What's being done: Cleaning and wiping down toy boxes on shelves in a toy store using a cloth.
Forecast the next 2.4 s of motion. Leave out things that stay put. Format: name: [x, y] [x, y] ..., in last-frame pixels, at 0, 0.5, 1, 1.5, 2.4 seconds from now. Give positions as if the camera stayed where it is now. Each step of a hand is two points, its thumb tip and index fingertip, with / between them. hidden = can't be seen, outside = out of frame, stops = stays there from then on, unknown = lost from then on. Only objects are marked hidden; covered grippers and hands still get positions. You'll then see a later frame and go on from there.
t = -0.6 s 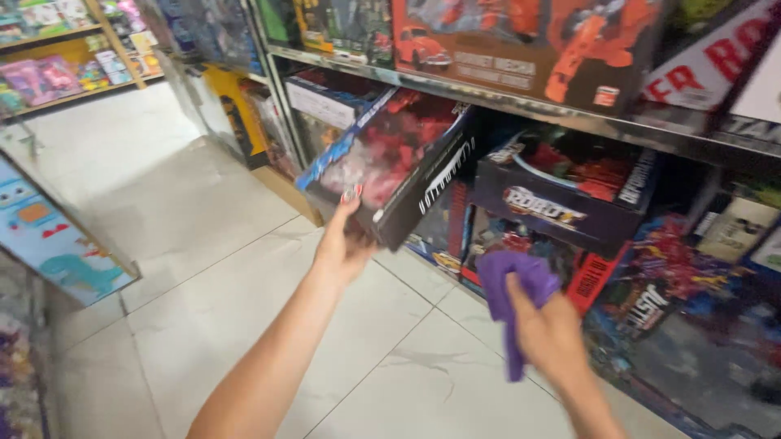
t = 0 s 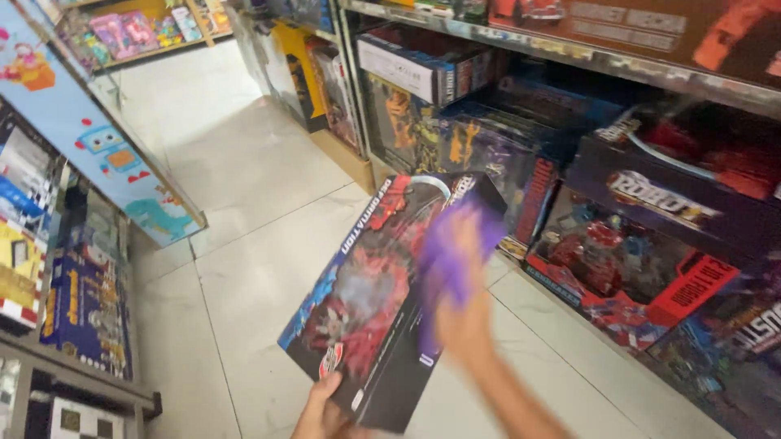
black Deformation robot toy box: [384, 299] [397, 288] [429, 291] [421, 306] [447, 163]
purple cleaning cloth: [456, 259] [419, 315] [356, 329] [311, 336] [621, 373]
left hand: [333, 377]/[356, 361] [346, 374]/[370, 351] [390, 399]/[360, 338] [351, 417]/[324, 359] [388, 204]/[401, 210]
right hand: [447, 284]/[456, 232] [421, 343]/[414, 286] [383, 353]/[353, 287] [320, 329]/[315, 307] [613, 360]/[623, 335]

